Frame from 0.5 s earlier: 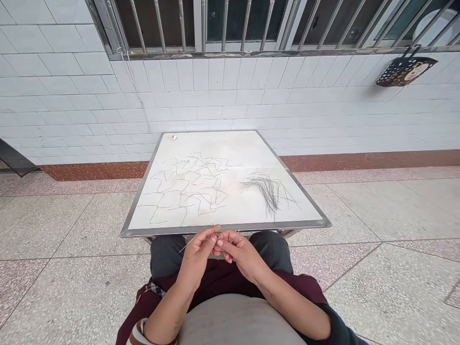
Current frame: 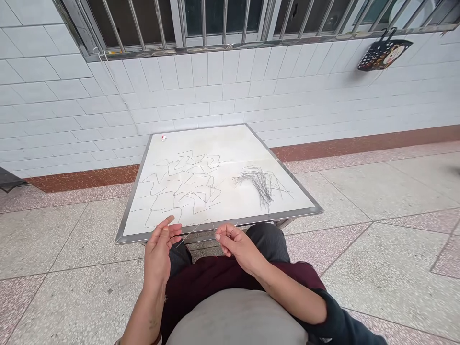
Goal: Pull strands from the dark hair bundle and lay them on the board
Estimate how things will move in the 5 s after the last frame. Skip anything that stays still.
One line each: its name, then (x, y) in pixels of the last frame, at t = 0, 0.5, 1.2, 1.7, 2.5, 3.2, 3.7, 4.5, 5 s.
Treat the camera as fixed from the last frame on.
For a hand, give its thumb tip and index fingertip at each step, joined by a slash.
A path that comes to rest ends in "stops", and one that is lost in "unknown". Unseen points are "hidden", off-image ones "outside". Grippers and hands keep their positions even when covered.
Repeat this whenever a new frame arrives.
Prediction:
thin dark wire strand: (195, 230) (197, 229) (213, 230) (208, 228) (211, 227) (213, 232) (213, 234) (200, 229) (199, 230)
left hand: (170, 226)/(173, 218) (185, 227)/(188, 216) (198, 232)/(205, 216) (199, 231)/(207, 216) (208, 228)/(206, 208) (206, 231)/(207, 214) (205, 232)/(211, 215) (192, 225)/(193, 208) (189, 227)/(190, 209)
right hand: (217, 235)/(219, 238) (217, 236)/(220, 240) (218, 224)/(216, 226) (211, 232)/(208, 230) (215, 224)/(213, 225) (214, 231)/(213, 234) (213, 228)/(214, 232) (209, 248)/(205, 232) (209, 255)/(202, 236)

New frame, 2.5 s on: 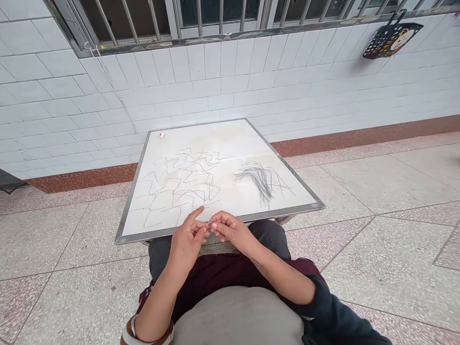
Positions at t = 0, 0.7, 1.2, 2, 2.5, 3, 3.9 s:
thin dark wire strand: (209, 227) (211, 233) (211, 234) (198, 229) (197, 230) (204, 229) (206, 225)
left hand: (205, 228)/(203, 208) (204, 232)/(204, 214) (202, 232)/(209, 214) (189, 226)/(191, 208) (187, 227)/(188, 209) (196, 227)/(192, 209) (195, 214)/(196, 201)
right hand: (212, 224)/(211, 225) (212, 231)/(211, 234) (211, 228)/(212, 232) (207, 248)/(203, 232) (206, 256)/(200, 236) (216, 234)/(208, 237) (209, 236)/(211, 235)

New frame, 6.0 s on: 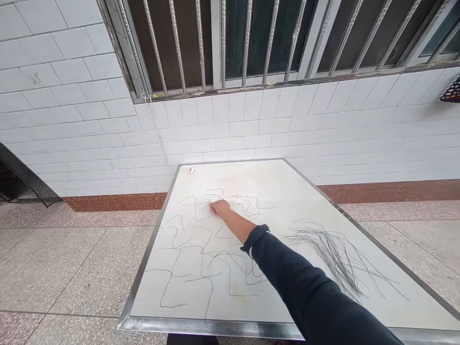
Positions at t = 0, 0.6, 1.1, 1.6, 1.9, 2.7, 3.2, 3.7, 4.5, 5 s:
thin dark wire strand: hidden hidden hidden hidden hidden (330, 245) (322, 241) (330, 243) outside outside
right hand: (209, 202)/(209, 204) (227, 249)/(225, 251) (318, 271)/(311, 266) (334, 264)/(330, 261) (329, 260)/(326, 259) (331, 252)/(327, 249) (323, 247)/(318, 242) (335, 249)/(325, 241) outside outside

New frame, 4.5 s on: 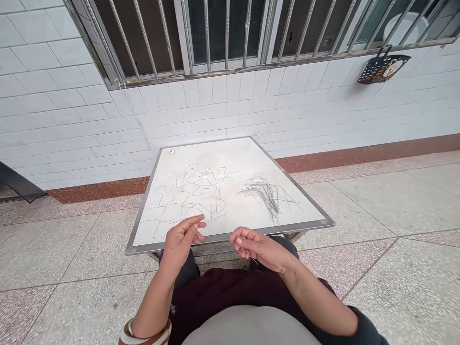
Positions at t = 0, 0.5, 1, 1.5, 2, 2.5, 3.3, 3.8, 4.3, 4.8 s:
thin dark wire strand: (233, 241) (222, 237) (229, 246) (215, 256) (209, 249) (207, 247) (209, 244) (211, 245) stops
left hand: (199, 225)/(202, 215) (196, 233)/(198, 222) (197, 239)/(201, 229) (200, 236)/(199, 226) (203, 241)/(194, 225) (198, 234)/(188, 221) (205, 237)/(195, 222) (205, 237)/(196, 222) (205, 239)/(195, 224) (204, 238)/(195, 226)
right hand: (236, 238)/(232, 241) (220, 233)/(214, 235) (222, 235)/(217, 242) (211, 252)/(209, 257) (210, 253)/(208, 257) (211, 252)/(212, 259) (216, 249)/(212, 255) stops

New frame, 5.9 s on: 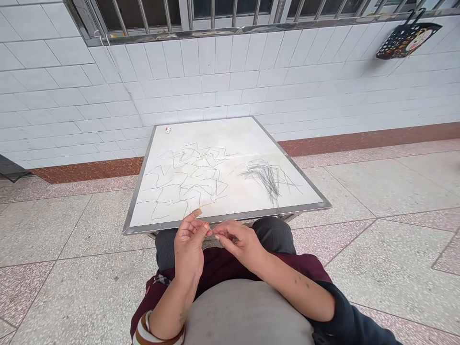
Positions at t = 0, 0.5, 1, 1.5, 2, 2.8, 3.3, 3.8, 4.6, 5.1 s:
thin dark wire strand: (213, 233) (213, 233) (212, 232) (214, 233) (216, 230) (219, 228) (221, 228) (220, 228) (224, 227) (217, 222)
left hand: (206, 223)/(199, 211) (207, 225)/(205, 217) (207, 225)/(206, 217) (211, 227)/(212, 218) (214, 226)/(214, 218) (217, 227)/(213, 212) (220, 228)/(213, 211) (224, 232)/(219, 213) (222, 233)/(217, 216) (201, 225)/(204, 214)
right hand: (218, 237)/(213, 235) (219, 238)/(213, 234) (219, 238)/(212, 237) (222, 240)/(217, 244) (222, 237)/(217, 233) (222, 227)/(218, 226) (222, 225)/(220, 227) (222, 224)/(220, 227) (228, 221)/(226, 222) (231, 220)/(222, 212)

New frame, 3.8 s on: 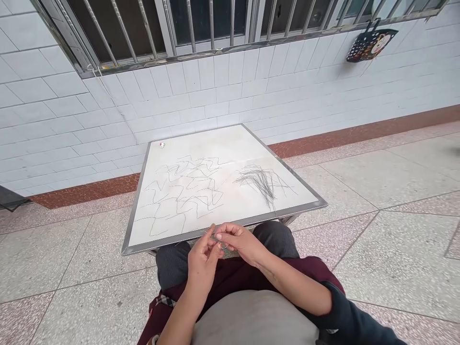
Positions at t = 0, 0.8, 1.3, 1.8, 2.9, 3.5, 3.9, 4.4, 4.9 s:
thin dark wire strand: (216, 240) (220, 237) (212, 233) (217, 232) (196, 237) (169, 224) (164, 217) (163, 215) (163, 219)
left hand: (221, 243)/(215, 224) (219, 244)/(213, 227) (196, 238)/(200, 226) (207, 238)/(208, 224) (166, 238)/(174, 231) (153, 218)/(154, 215) (149, 206)/(152, 206) (148, 211)/(146, 205) (177, 253)/(182, 243)
right hand: (217, 235)/(217, 238) (223, 231)/(222, 232) (226, 230)/(217, 223) (227, 226)/(220, 216) (212, 231)/(209, 233) (184, 231)/(181, 234) (175, 224)/(172, 226) (176, 225)/(174, 229) (197, 238)/(190, 237)

